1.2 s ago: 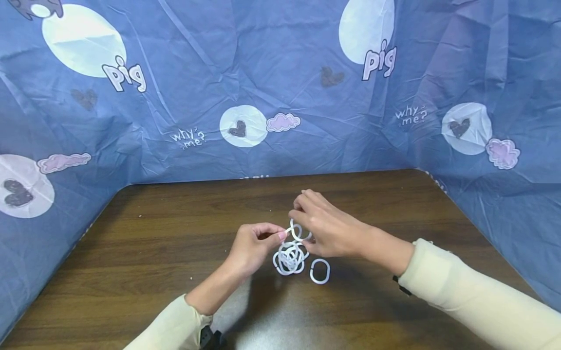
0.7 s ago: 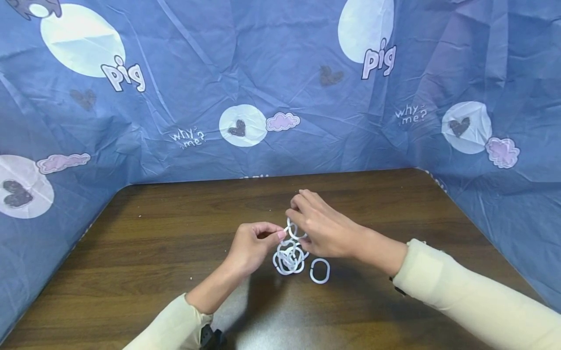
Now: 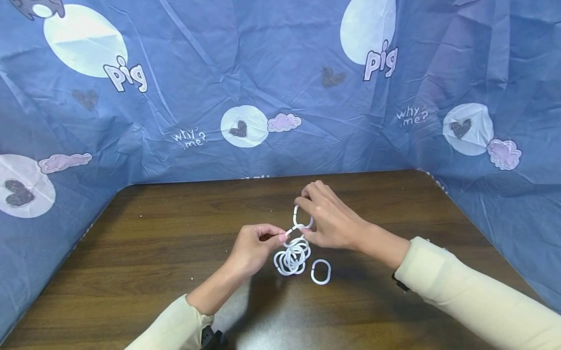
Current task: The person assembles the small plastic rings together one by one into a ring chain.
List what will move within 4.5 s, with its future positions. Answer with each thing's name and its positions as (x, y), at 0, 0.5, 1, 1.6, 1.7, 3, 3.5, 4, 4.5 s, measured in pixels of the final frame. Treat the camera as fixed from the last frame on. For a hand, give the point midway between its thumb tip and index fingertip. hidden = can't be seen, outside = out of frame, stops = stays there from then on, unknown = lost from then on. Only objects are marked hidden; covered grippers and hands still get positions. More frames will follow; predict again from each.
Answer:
white plastic ring: (303, 217) (299, 215) (293, 219) (287, 215) (286, 215) (285, 216) (285, 216) (287, 218) (290, 223)
white plastic ring: (321, 272) (321, 272) (321, 272) (321, 272) (321, 272) (321, 271) (322, 272) (323, 249) (319, 221)
left hand: (284, 233) (283, 227) (284, 226) (277, 218) (276, 217) (274, 216) (274, 216) (276, 218) (279, 222)
right hand: (296, 215) (292, 214) (287, 218) (286, 211) (290, 209) (313, 269) (313, 269) (315, 246) (311, 218)

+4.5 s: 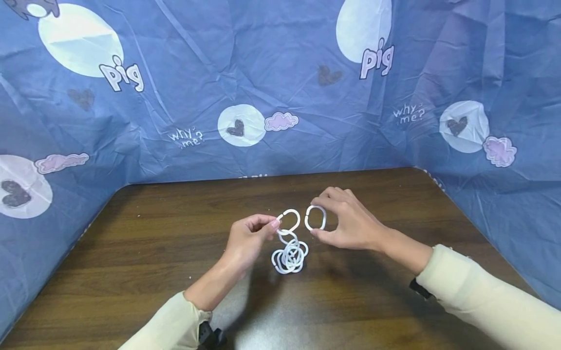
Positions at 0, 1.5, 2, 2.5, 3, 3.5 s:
white plastic ring: (288, 222) (296, 231) (293, 232) (295, 232) (290, 239) (292, 234)
white plastic ring: (316, 219) (297, 222) (302, 213) (299, 212) (292, 218) (293, 213)
right hand: (307, 217) (292, 221) (295, 211) (292, 211) (286, 216) (289, 209)

